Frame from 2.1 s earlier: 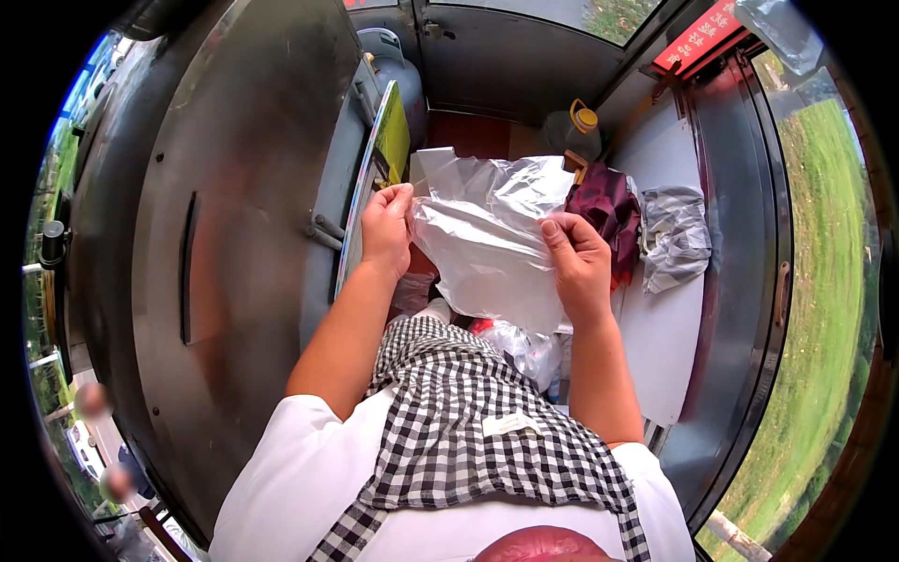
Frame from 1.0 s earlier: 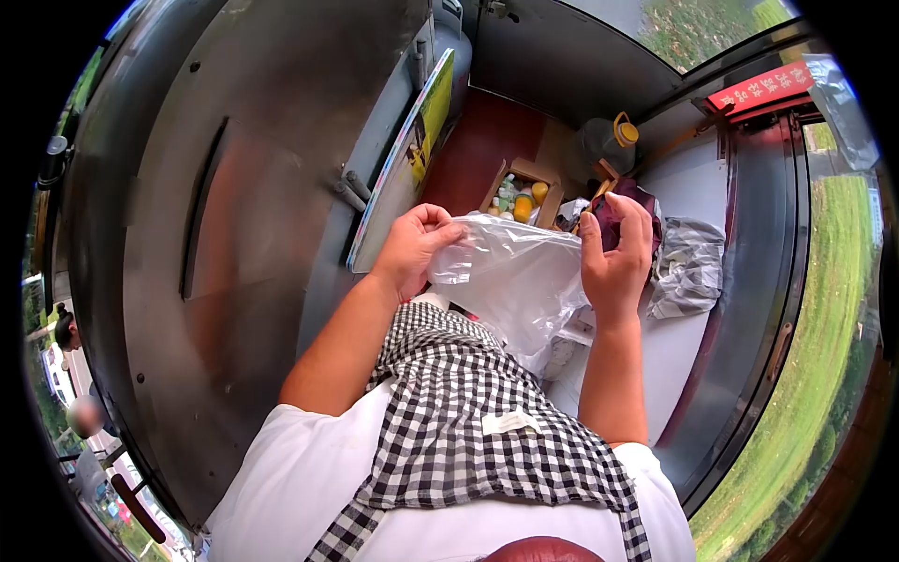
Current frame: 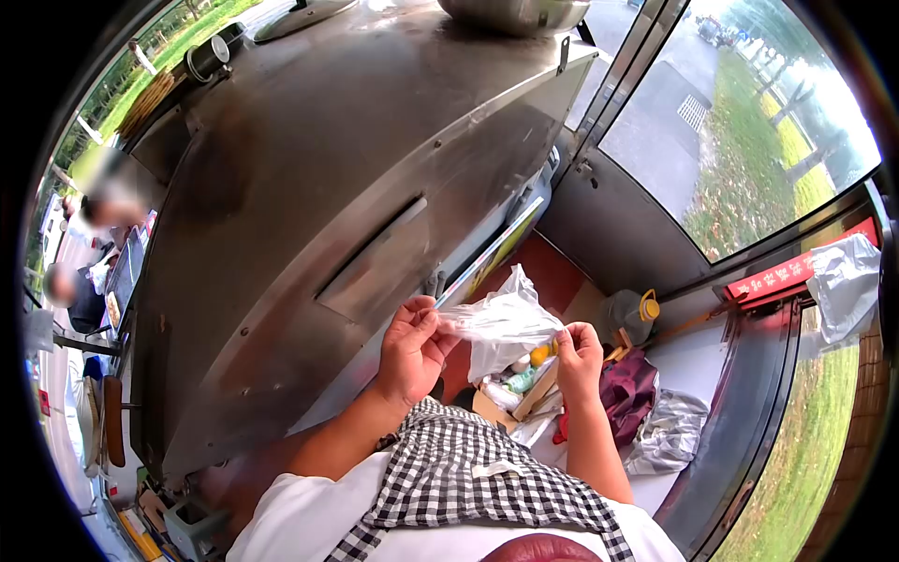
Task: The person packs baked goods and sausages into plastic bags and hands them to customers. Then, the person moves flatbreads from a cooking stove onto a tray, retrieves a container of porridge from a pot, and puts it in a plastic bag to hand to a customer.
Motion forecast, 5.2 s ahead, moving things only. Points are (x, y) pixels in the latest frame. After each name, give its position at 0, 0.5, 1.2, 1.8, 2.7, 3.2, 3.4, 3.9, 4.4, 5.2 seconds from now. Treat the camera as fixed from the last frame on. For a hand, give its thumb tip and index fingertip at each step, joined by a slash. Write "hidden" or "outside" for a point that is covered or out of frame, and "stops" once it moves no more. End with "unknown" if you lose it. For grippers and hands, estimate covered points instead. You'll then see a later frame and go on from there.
clear plastic bag: (499, 323) (423, 301) (487, 307) (519, 233) hidden hidden hidden hidden hidden hidden
left hand: (431, 316)/(431, 301) (467, 338)/(468, 313) (431, 345)/(423, 333) (476, 285)/(480, 288) unknown
right hand: (561, 328)/(563, 333) (492, 346)/(494, 334) (558, 269)/(554, 266) (598, 186)/(581, 183) outside outside outside outside outside outside

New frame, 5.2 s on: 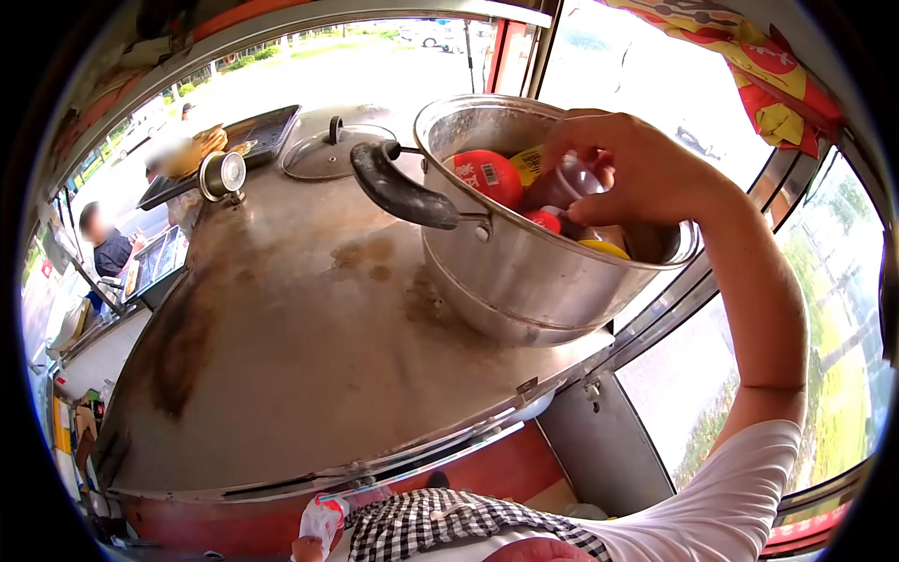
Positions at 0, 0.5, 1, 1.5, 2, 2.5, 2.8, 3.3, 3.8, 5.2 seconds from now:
clear plastic bag: hidden hidden hidden hidden hidden hidden hidden (303, 514) (234, 527) outside
dark porridge cup with red lid: (569, 183) (586, 207) (562, 214) (569, 190) (570, 195) (606, 168) (636, 104) (636, 102) hidden outside
right hand: (577, 215)/(552, 174) (609, 219)/(589, 188) (569, 242)/(548, 217) (584, 214)/(570, 173) (590, 213)/(578, 163) (631, 155)/(599, 114) (678, 64)/(645, 45) (678, 58)/(656, 68) unknown

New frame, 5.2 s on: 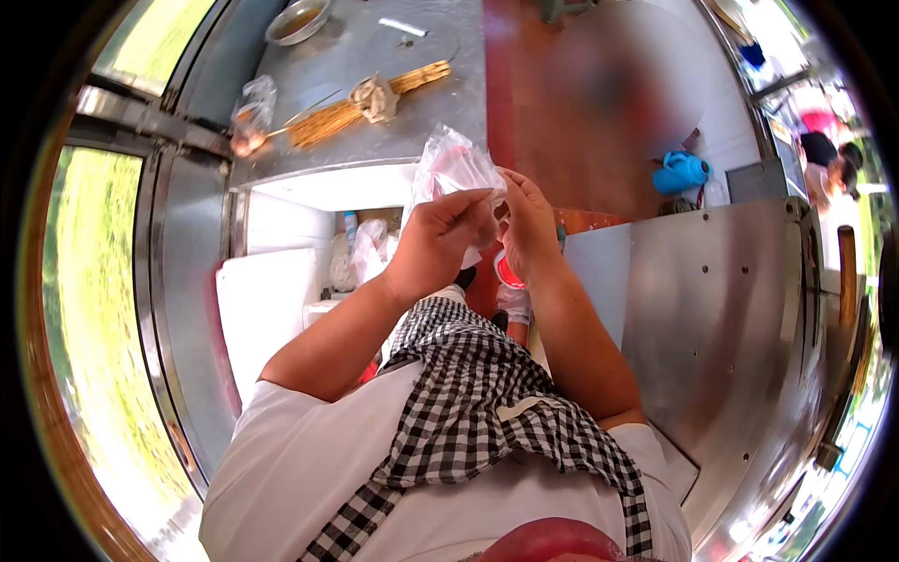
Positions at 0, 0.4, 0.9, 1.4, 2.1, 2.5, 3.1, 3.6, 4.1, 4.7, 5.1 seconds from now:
clear plastic bag: (452, 171) (406, 307) (345, 283) (320, 356) (281, 378) (283, 386) (293, 347) (304, 359) (295, 371) (293, 276) (338, 177)
dark porridge cup with red lid: (461, 180) (407, 238) (358, 297) (336, 354) (320, 377) (315, 384) (327, 344) (334, 361) (322, 380) (318, 290) (363, 197)
wrapped white straw: hidden hidden hidden hidden hidden hidden hidden hidden hidden (246, 289) (329, 186)
left hand: (482, 208)/(498, 198) (382, 247)/(398, 245) (293, 274)/(295, 262) (267, 359)/(268, 352) outside unknown
right hand: (506, 175)/(495, 173) (411, 267)/(412, 259) (352, 240)/(364, 230) (304, 320)/(305, 305) (252, 343)/(250, 332) (254, 350)/(256, 339) (269, 304)/(268, 295) (278, 317)/(279, 311) (273, 324)/(282, 320) (285, 237)/(302, 233) (350, 144)/(364, 144)

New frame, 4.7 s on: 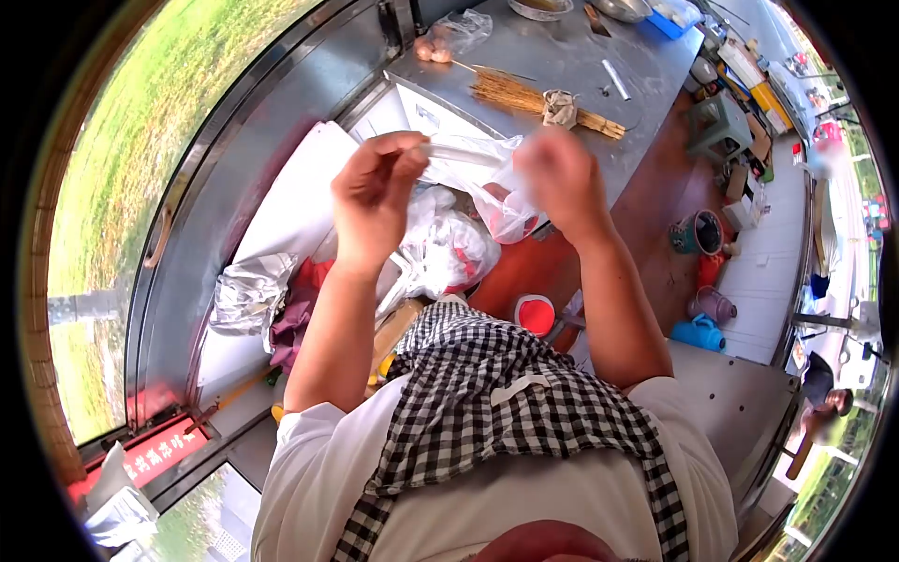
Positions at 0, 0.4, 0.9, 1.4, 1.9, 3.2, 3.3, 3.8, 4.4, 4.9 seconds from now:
clear plastic bag: (494, 183) (556, 160) (646, 154) (697, 159) (727, 133) (831, 233) (841, 249) (870, 290) (879, 323) (863, 358)
dark porridge cup with red lid: (506, 211) (563, 191) (640, 163) hidden hidden (826, 230) (837, 247) (869, 289) (878, 321) (862, 355)
wrapped white straw: (461, 155) (551, 150) (652, 151) hidden hidden hidden hidden hidden hidden hidden
left hand: (417, 156)/(420, 140) (521, 130)/(516, 99) (635, 103)/(637, 115) (711, 134)/(706, 139) (733, 129)/(736, 125) (725, 164)/(722, 162) (719, 166)/(716, 165) (708, 173)/(703, 175) (733, 191)/(732, 194) (757, 234)/(759, 235)
right hand: (526, 154)/(532, 163) (590, 141)/(595, 149) (685, 155)/(689, 161) (710, 140)/(710, 131) (741, 127)/(733, 118) (825, 266)/(823, 270) (830, 283)/(828, 287) (847, 346)/(845, 349) (851, 384)/(849, 387) (841, 402)/(839, 404)

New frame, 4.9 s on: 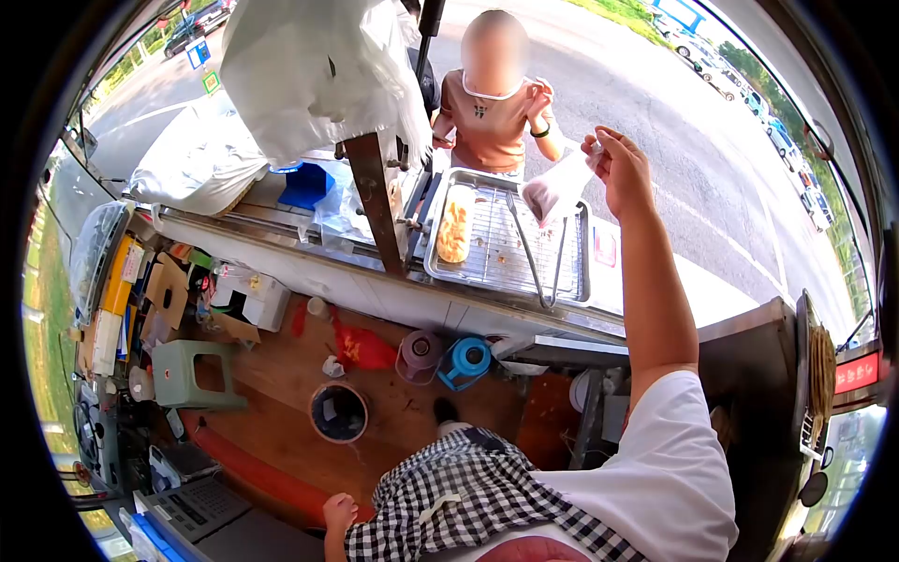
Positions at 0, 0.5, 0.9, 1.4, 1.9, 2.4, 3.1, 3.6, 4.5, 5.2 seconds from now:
clear plastic bag: (556, 188) (544, 161) (539, 133) (498, 113) stops
dark porridge cup with red lid: (545, 200) (535, 173) (530, 150) (496, 121) (496, 121) (496, 121) (496, 121) (496, 121) (496, 121) hidden
left hand: (350, 498)/(351, 503) (348, 500)/(350, 504) (345, 492)/(347, 494) (345, 487)/(346, 486) (345, 482)/(346, 480) (354, 486)/(355, 484) (353, 487)/(352, 484) (353, 486)/(353, 483) (355, 477)/(356, 475) (338, 491)/(340, 488)
right hand: (603, 132)/(596, 129) (589, 116)/(585, 116) (594, 105)/(590, 106) (585, 143)/(583, 142) (543, 229)/(539, 226) (532, 256)/(529, 253) (540, 266)/(535, 263) (541, 262)/(537, 260) (486, 210)/(500, 189) (454, 214)/(466, 192)

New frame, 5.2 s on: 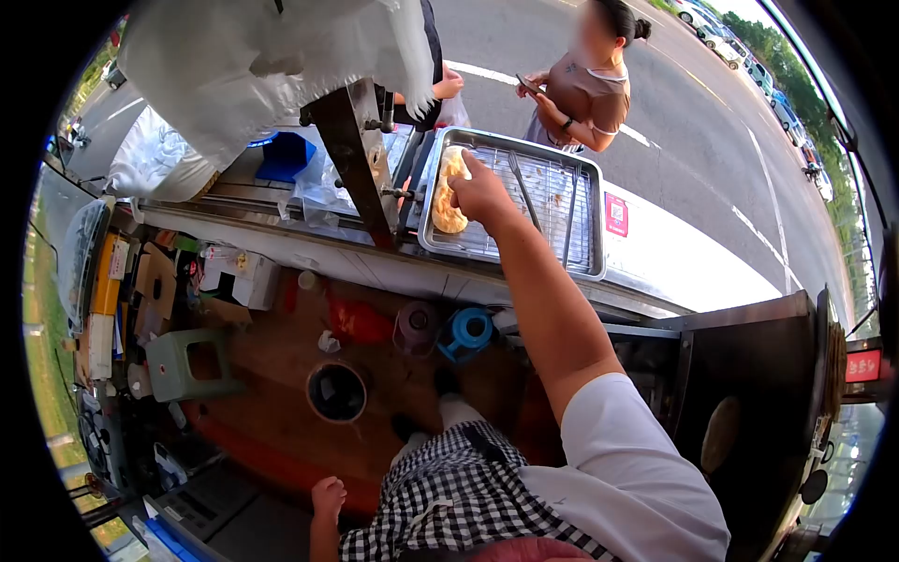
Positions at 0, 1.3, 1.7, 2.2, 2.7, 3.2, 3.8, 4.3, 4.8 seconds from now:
left hand: (340, 483)/(341, 480) (365, 463)/(359, 455) (332, 482)/(324, 462) (330, 507)/(327, 510) (321, 491)/(322, 496) (326, 473)/(325, 483) (333, 476)/(332, 485) (354, 423)/(347, 416) (342, 442)/(336, 439)
right hand: (451, 180)/(465, 154) (357, 469)/(351, 439) (393, 429)/(396, 401) (443, 426)/(451, 407) (464, 430)/(472, 412) (516, 404)/(524, 385) (604, 270)/(619, 265) (597, 265)/(597, 274) (595, 272)/(594, 277)

